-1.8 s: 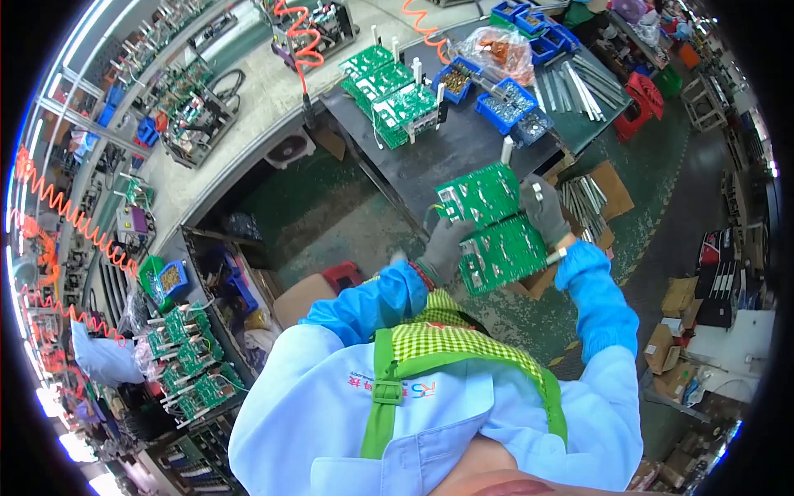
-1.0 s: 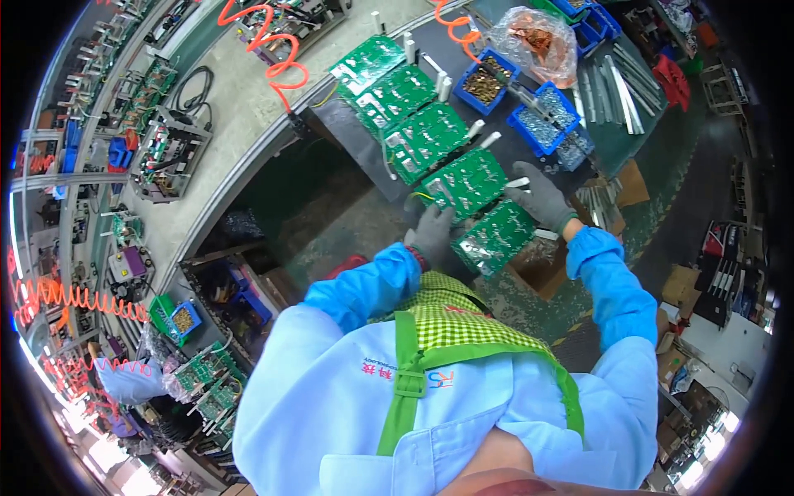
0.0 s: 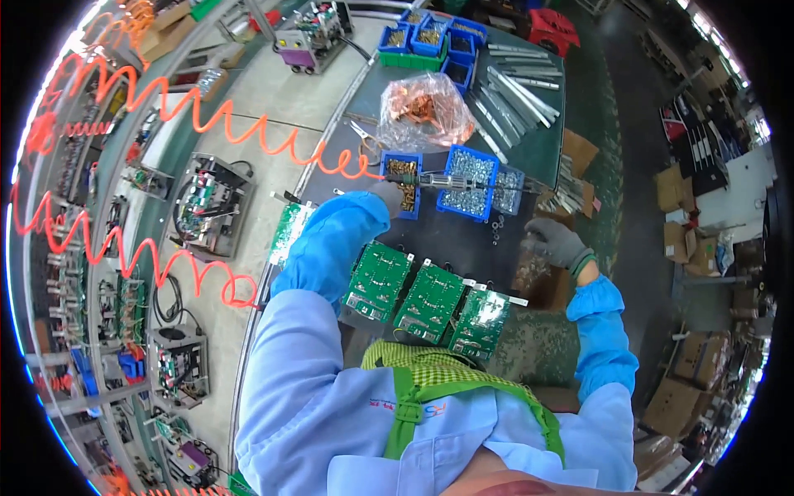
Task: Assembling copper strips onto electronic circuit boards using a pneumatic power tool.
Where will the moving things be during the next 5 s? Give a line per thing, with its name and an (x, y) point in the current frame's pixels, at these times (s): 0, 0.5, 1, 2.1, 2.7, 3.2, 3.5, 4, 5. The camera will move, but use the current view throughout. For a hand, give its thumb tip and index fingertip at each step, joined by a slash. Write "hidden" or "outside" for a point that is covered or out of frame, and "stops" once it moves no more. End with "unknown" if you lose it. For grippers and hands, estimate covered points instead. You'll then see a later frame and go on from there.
bunch of bent copper strips: hidden hidden hidden hidden (449, 110) (459, 268) (439, 301) (435, 300) (425, 299)
handful of brass bolts: hidden hidden hidden hidden hidden (370, 142) (353, 207) (333, 314) hidden
bent copper strip: hidden hidden hidden hidden hidden hidden hidden (421, 285) (342, 287)
left hand: (396, 206)/(393, 202) (403, 209)/(412, 183) (405, 196)/(421, 184) (408, 193)/(415, 191) (404, 184)/(412, 177) (370, 133)/(383, 131) (349, 189)/(361, 193) (326, 297)/(336, 296) (283, 262)/(287, 263)
right hand: (526, 246)/(532, 229) (470, 183)/(477, 169) (444, 137)/(445, 129) (443, 130)/(460, 120) (451, 102)/(457, 94) (469, 251)/(456, 228) (445, 305)/(441, 294) (435, 281)/(442, 275) (345, 284)/(342, 289)

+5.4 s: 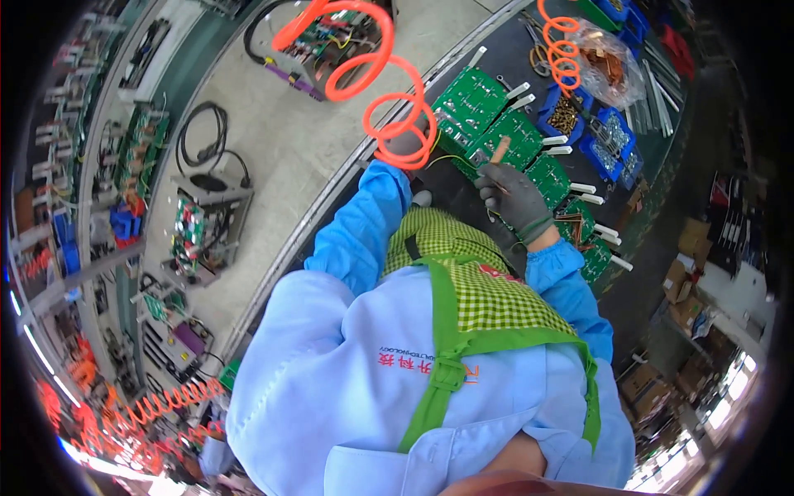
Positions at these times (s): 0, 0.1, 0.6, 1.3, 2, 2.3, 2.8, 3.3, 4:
bent copper strip: (498, 159) (485, 157) (451, 147) (429, 139) (412, 132) (392, 137) hidden hidden (422, 145)
left hand: (422, 131)/(425, 130) (428, 133)/(431, 132) (426, 131)/(423, 130) (402, 135)/(399, 138) (413, 129)/(418, 130) (396, 132)/(398, 135) (394, 131)/(395, 132) (413, 133)/(412, 135) (430, 132)/(428, 138)
right hand: (490, 172)/(483, 176) (483, 169)/(474, 174) (451, 157)/(446, 170) (436, 136)/(428, 153) (640, 175)/(641, 172) (621, 164)/(622, 157) (627, 152)/(627, 145) (612, 144)/(606, 136) (633, 136)/(636, 133)

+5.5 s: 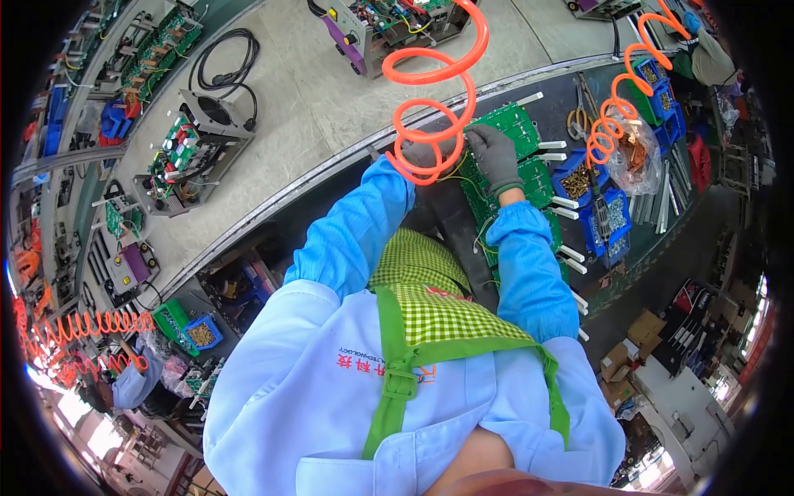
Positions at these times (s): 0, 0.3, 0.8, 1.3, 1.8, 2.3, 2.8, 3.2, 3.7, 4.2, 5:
handful of brass bolts: hidden hidden hidden hidden hidden hidden (430, 233) (449, 235) hidden hidden hidden
left hand: (458, 140)/(453, 145) (453, 141)/(447, 145) (442, 137)/(437, 140) (431, 136)/(425, 137) (422, 137)/(416, 137) (421, 159)/(416, 155) (437, 225)/(446, 225) (461, 220)/(466, 227) (467, 192)/(463, 190) (472, 163)/(470, 175) (471, 163)/(468, 169)
right hand: (471, 134)/(472, 128) (470, 134)/(473, 129) (467, 140)/(473, 137) (466, 140)/(471, 134) (465, 142)/(475, 136) (452, 201)/(459, 194) (548, 306)/(551, 301) (531, 312)/(532, 306) (541, 255)/(545, 250) (516, 247)/(517, 235) (535, 240)/(545, 231)

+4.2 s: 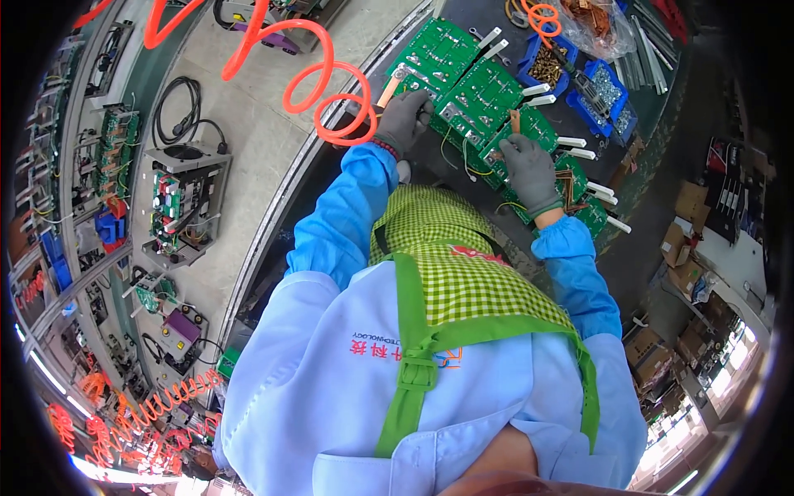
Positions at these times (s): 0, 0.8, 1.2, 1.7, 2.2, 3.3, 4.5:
bent copper strip: (515, 123) (519, 127) (514, 135) (524, 137) (534, 163) (428, 105) (359, 139)
left hand: (423, 95)/(428, 108) (423, 96)/(424, 103) (416, 101)/(416, 102) (411, 105)/(416, 114) (413, 95)/(416, 99) (415, 102)/(423, 100) (390, 107)/(387, 106)
right hand: (510, 158)/(505, 145) (527, 143)/(534, 130) (515, 144)/(522, 138) (531, 143)/(535, 139) (542, 135)/(545, 128) (428, 125)/(431, 119) (615, 120)/(615, 114)

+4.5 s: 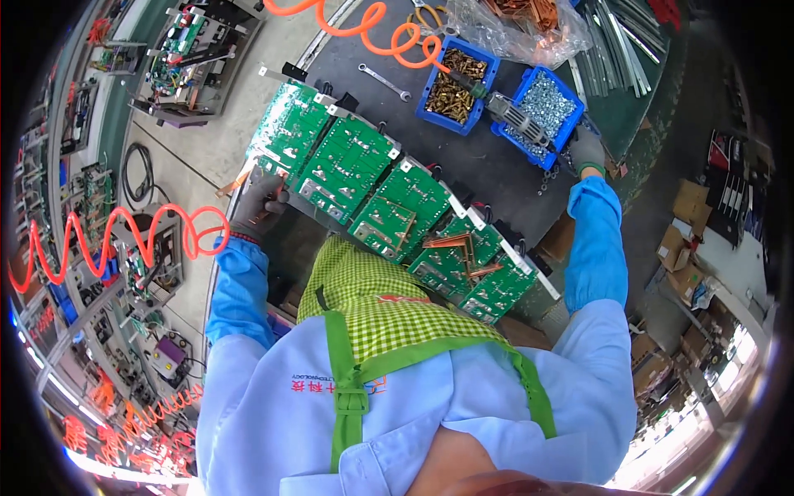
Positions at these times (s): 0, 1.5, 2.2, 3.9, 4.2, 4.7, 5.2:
handful of brass bolts: hidden (292, 192) hidden (304, 217) (310, 212) (313, 211) (317, 207)
bent copper strip: (399, 219) (399, 219) (399, 219) (399, 219) (407, 221) (343, 242) (321, 249)
left hand: (276, 181)/(278, 176) (301, 181)/(301, 182) (297, 171)/(302, 176) (306, 208)/(312, 197) (308, 198)/(323, 197) (305, 197)/(318, 189) (311, 183)/(321, 192)
right hand: (575, 137)/(577, 128) (294, 169)/(298, 154) (304, 161)/(302, 148) (399, 253)/(407, 239) (425, 231)/(421, 219) (350, 244)/(347, 235) (318, 240)/(315, 231)

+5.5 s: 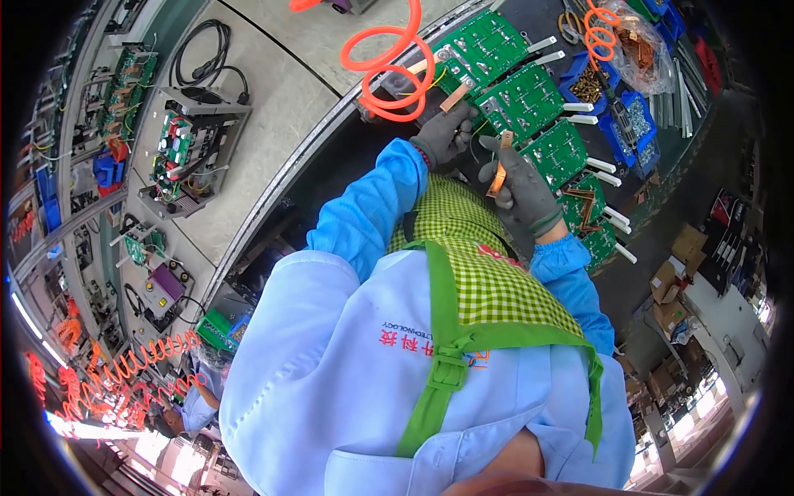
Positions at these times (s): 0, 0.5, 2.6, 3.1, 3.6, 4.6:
bent copper strip: (501, 164) (500, 172) (467, 135) (471, 132) (450, 134) (444, 126)
left hand: (463, 108)/(470, 115) (477, 101)/(482, 106) (474, 123)/(472, 122) (477, 117)/(478, 126) (460, 124)/(458, 127) (453, 116)/(452, 121)
right hand: (508, 149)/(487, 145) (493, 171)/(485, 172) (471, 138)/(457, 148) (474, 129)/(460, 143) (646, 145)/(641, 140) (626, 129)/(623, 124)

